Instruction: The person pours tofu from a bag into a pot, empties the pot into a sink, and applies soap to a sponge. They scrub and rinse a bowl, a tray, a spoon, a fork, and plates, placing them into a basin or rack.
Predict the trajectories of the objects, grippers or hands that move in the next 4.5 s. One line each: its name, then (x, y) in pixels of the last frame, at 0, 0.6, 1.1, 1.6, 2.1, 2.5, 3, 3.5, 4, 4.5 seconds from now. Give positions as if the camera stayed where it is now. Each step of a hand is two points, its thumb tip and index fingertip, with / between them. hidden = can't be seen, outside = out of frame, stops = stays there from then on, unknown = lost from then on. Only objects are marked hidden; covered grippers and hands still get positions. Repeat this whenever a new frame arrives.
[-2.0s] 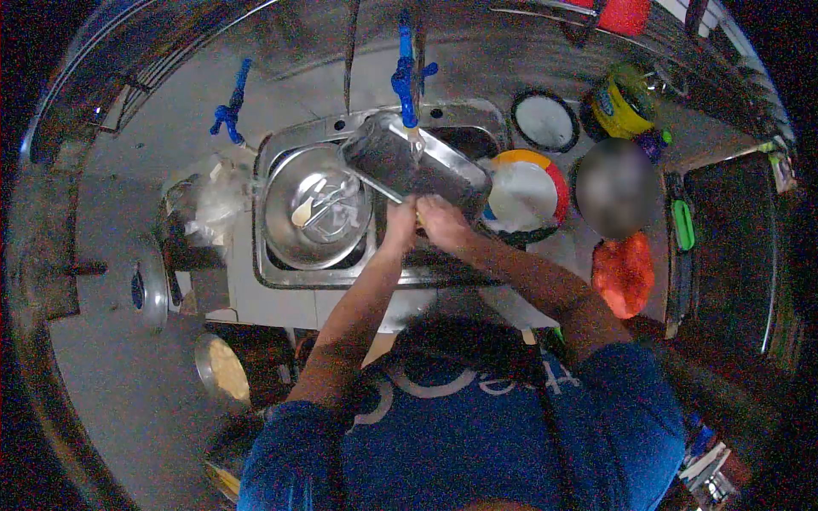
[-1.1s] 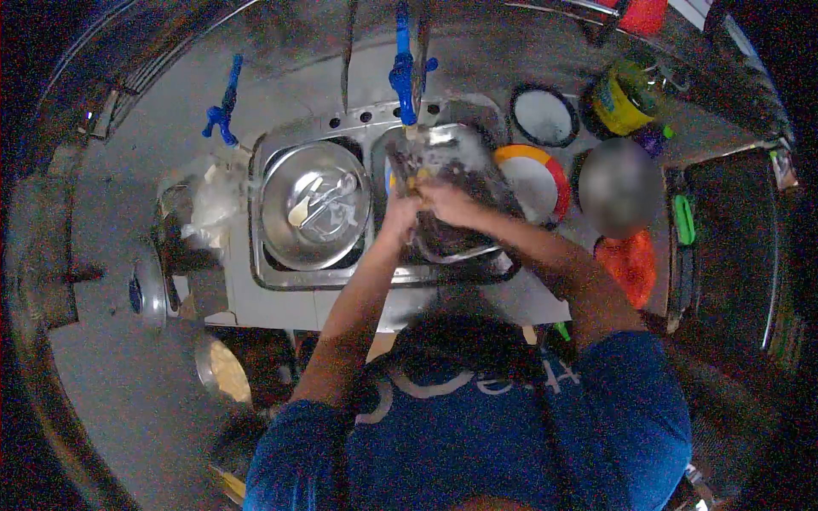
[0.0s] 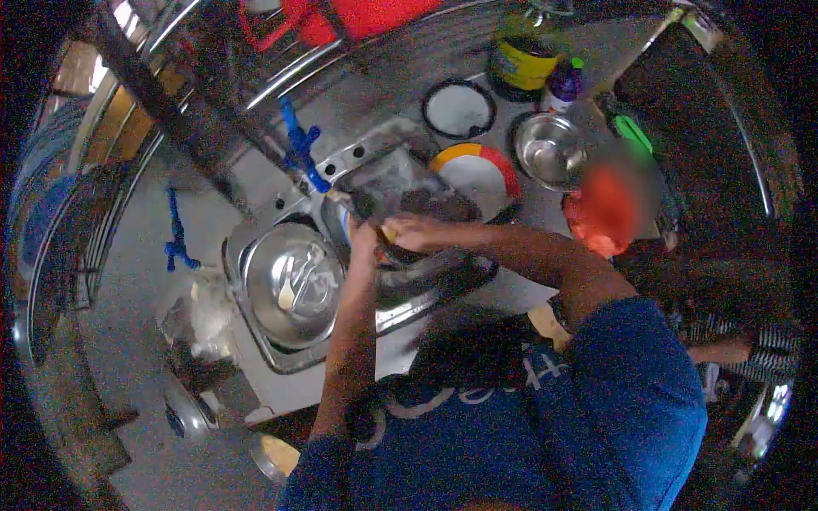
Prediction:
rectangular metal tray: (406, 202) (415, 189) (407, 193) (424, 213) (428, 208) (403, 230) (382, 256) (387, 219) (409, 235) (423, 228)
yellow sponge: (389, 233) (387, 142) (381, 109) (391, 158) (409, 126) (366, 198) (392, 177) (386, 134) (371, 185) (367, 176)
left hand: (376, 218)/(369, 206) (348, 170)/(351, 167) (369, 153)/(372, 155) (365, 152)/(375, 173) (345, 187)/(365, 199) (348, 246)/(360, 254) (320, 277)/(340, 279) (327, 248)/(340, 252) (363, 192)/(369, 214) (372, 211)/(381, 230)
right hand: (390, 240)/(387, 229) (378, 167)/(391, 151) (371, 131)/(384, 107) (399, 148)/(403, 142) (407, 119)/(409, 122) (373, 193)/(378, 188) (388, 169)/(394, 166) (380, 137)/(386, 125) (385, 162)/(382, 150) (370, 170)/(370, 164)

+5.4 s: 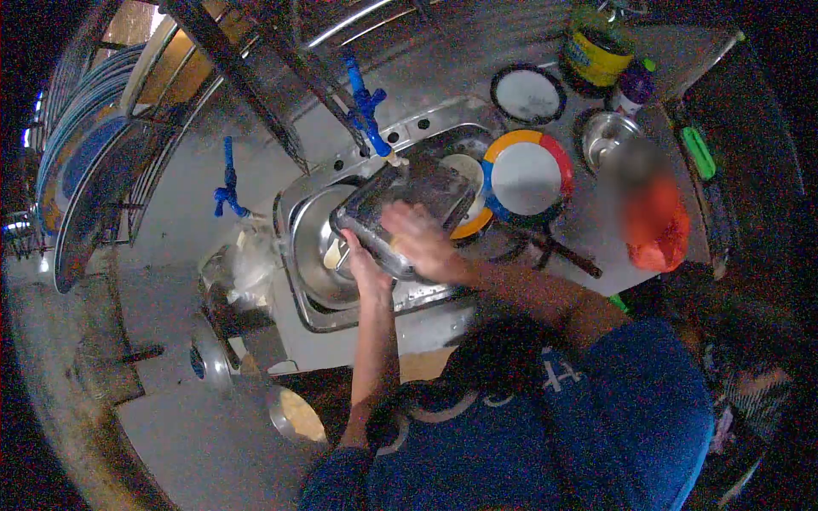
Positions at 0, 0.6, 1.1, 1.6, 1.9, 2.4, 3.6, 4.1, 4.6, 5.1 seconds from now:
rectangular metal tray: (404, 212) (437, 213) (398, 223) (400, 199) (445, 225) (401, 223) (364, 256) (354, 254) stops
yellow sponge: hidden hidden (451, 169) (418, 187) (396, 200) (353, 225) (428, 174) (538, 88) (528, 105) (465, 187)
small plate with multicolored rim: (525, 178) (525, 178) (525, 178) (525, 178) (525, 178) (525, 178) (525, 178) (525, 178) (529, 174) (493, 180)
left hand: (346, 232)/(363, 215) (373, 231)/(385, 219) (334, 247)/(353, 231) (353, 233)/(363, 217) (374, 233)/(388, 229) (323, 230)/(340, 220) (350, 294)/(352, 288) (408, 270)/(416, 266) (503, 210)/(496, 212) (446, 193)/(447, 194)
right hand: (406, 235)/(394, 211) (370, 230)/(359, 214) (449, 167)/(445, 159) (363, 247)/(348, 224) (335, 207)/(355, 206) (357, 245)/(376, 226) (426, 187)/(427, 173) (535, 92)/(539, 83) (524, 111)/(525, 104) (468, 178)/(461, 157)

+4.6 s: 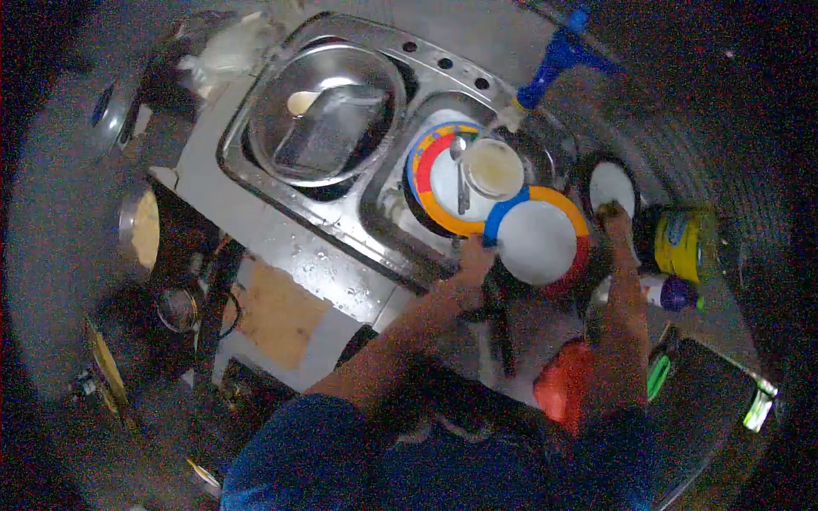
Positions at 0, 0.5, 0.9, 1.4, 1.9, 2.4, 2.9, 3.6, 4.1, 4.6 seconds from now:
yellow sponge: (610, 210) (519, 218) (506, 201) (487, 179) (465, 155) (475, 176) (512, 131) (517, 141) (502, 145) (495, 148)
small plate with multicolored rim: (537, 240) (535, 230) (474, 146) (480, 192) (432, 153) (443, 134) (465, 167) (458, 147) (448, 132) (452, 146)
left hand: (495, 247)/(487, 241) (502, 204)/(498, 202) (413, 95)/(427, 121) (425, 128)/(430, 147) (392, 117)/(412, 125) (373, 122)/(397, 126) (392, 121)/(411, 134) (386, 118)/(409, 123) (377, 110)/(401, 117) (388, 115)/(411, 121)
right hand: (602, 209)/(607, 205) (531, 214)/(549, 193) (483, 171)/(493, 143) (460, 158)/(466, 132) (459, 159)/(462, 143) (468, 180)/(475, 170) (500, 131)/(501, 124) (511, 147)/(516, 133) (496, 159)/(505, 135) (486, 154)/(491, 136)

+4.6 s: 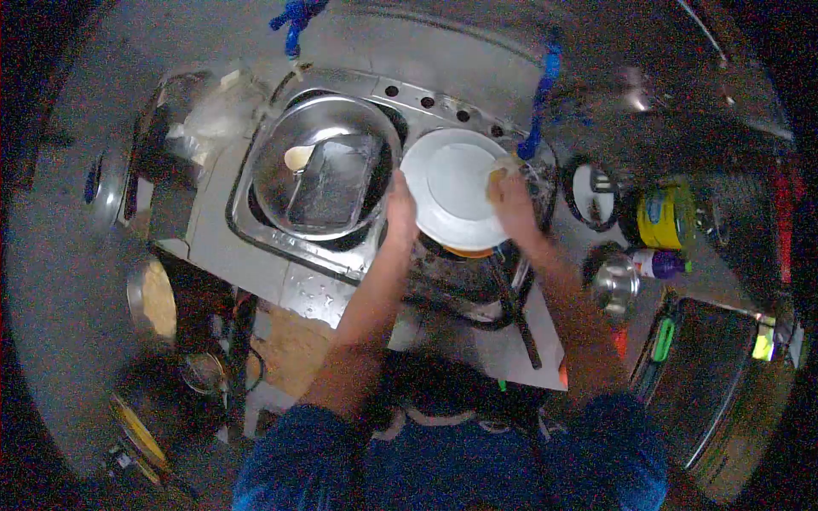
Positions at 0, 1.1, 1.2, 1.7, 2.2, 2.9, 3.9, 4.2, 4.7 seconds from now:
yellow sponge: (495, 184) hidden hidden (479, 186) (604, 194) (603, 201) (457, 163) hidden hidden
small plate with multicolored rim: (459, 188) (508, 243) (497, 240) (449, 233) (338, 197) (351, 151) stops
small white cup: hidden hidden hidden hidden hidden (480, 188) (445, 187) (420, 197) (432, 201)
left hand: (405, 173)/(422, 173) (456, 208)/(460, 219) (439, 205)/(443, 217) (398, 207)/(402, 218) (327, 219)/(338, 214) (511, 210)/(495, 176) (429, 179)/(439, 173) (419, 179)/(424, 172) (418, 181)/(436, 180)
right hand: (488, 190)/(489, 173) (473, 230)/(471, 210) (491, 213)/(492, 195) (478, 196)/(478, 189) (595, 187)/(605, 193) (599, 201)/(611, 194) (451, 177)/(457, 158) (431, 183)/(429, 167) (433, 186)/(438, 182)

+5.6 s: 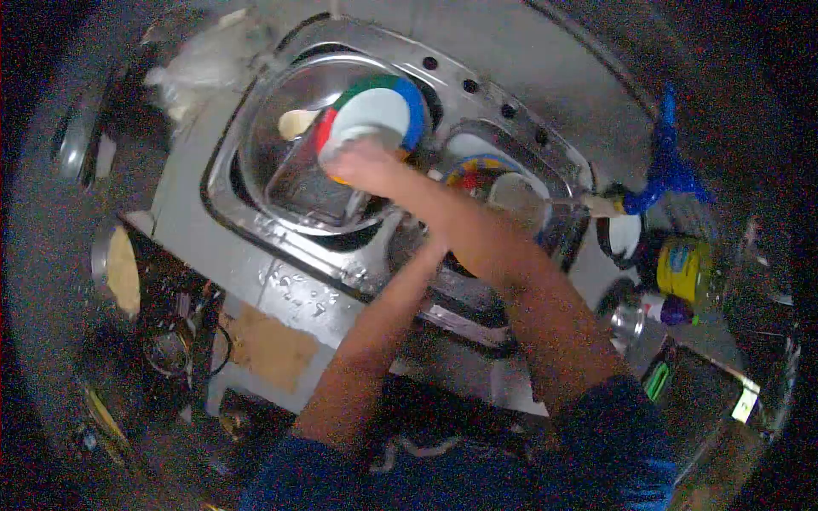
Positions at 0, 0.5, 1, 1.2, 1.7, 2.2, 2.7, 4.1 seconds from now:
yellow sponge: hidden (453, 156) (522, 164) (519, 183) (511, 206) (503, 228) hidden (516, 185)
small white cup: (362, 143) (332, 142) (332, 142) (332, 142) (332, 142) (332, 142) (332, 142) hidden
white bowl with blue motif: (518, 202) (515, 202) (504, 205) (481, 175) (514, 217) (486, 202) (482, 224) (339, 124)
metal spoon: (518, 253) (518, 253) (518, 253) (518, 253) (518, 253) (518, 253) hidden (489, 207)
left hand: (450, 197)/(465, 196) (522, 224)/(522, 218) (480, 180)/(484, 177) (449, 159)/(467, 154) (484, 182)/(493, 187) (470, 199)/(476, 203) (458, 194)/(468, 215) (486, 224)/(484, 217)
right hand: (346, 174)/(340, 168) (461, 168)/(464, 161) (528, 180)/(534, 164) (512, 198)/(525, 172) (525, 177)/(524, 182) (503, 243)/(498, 224) (468, 258)/(475, 236) (510, 188)/(511, 186)

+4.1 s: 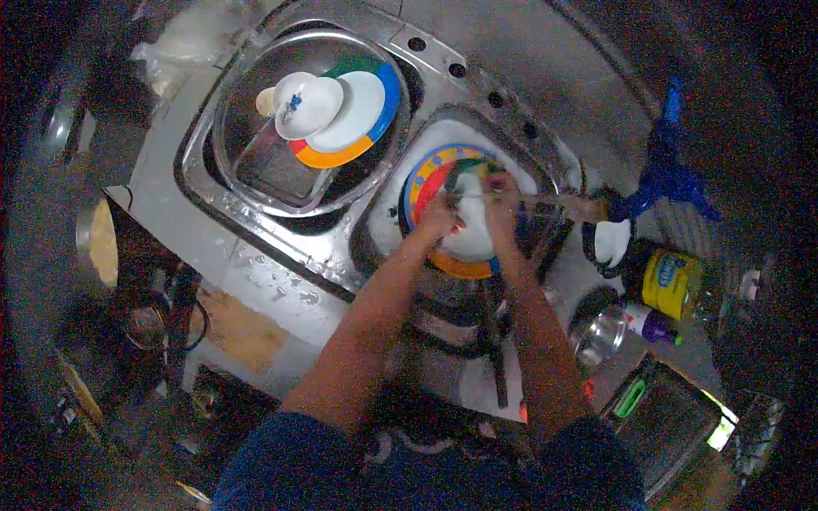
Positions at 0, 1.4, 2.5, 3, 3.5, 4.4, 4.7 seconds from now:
yellow sponge: (492, 176) hidden (613, 245) (612, 251) (440, 230) (476, 187) (491, 193)
metal spoon: (463, 198) (389, 194) (329, 136) stops
large plate with multicolored rim: (470, 220) (470, 220) (470, 220) (477, 218) (473, 228) (481, 226) (456, 187)
left hand: (459, 216)/(458, 209) (400, 207)/(393, 224) (427, 257)/(426, 254) (432, 233)/(414, 227) (421, 208)/(421, 202) (415, 160)/(423, 169) (401, 133)/(414, 137)
right hand: (486, 180)/(487, 177) (415, 157)/(408, 165) (607, 244)/(621, 243) (609, 247)/(618, 251) (444, 236)/(460, 206) (458, 205)/(477, 167) (466, 200)/(484, 169)

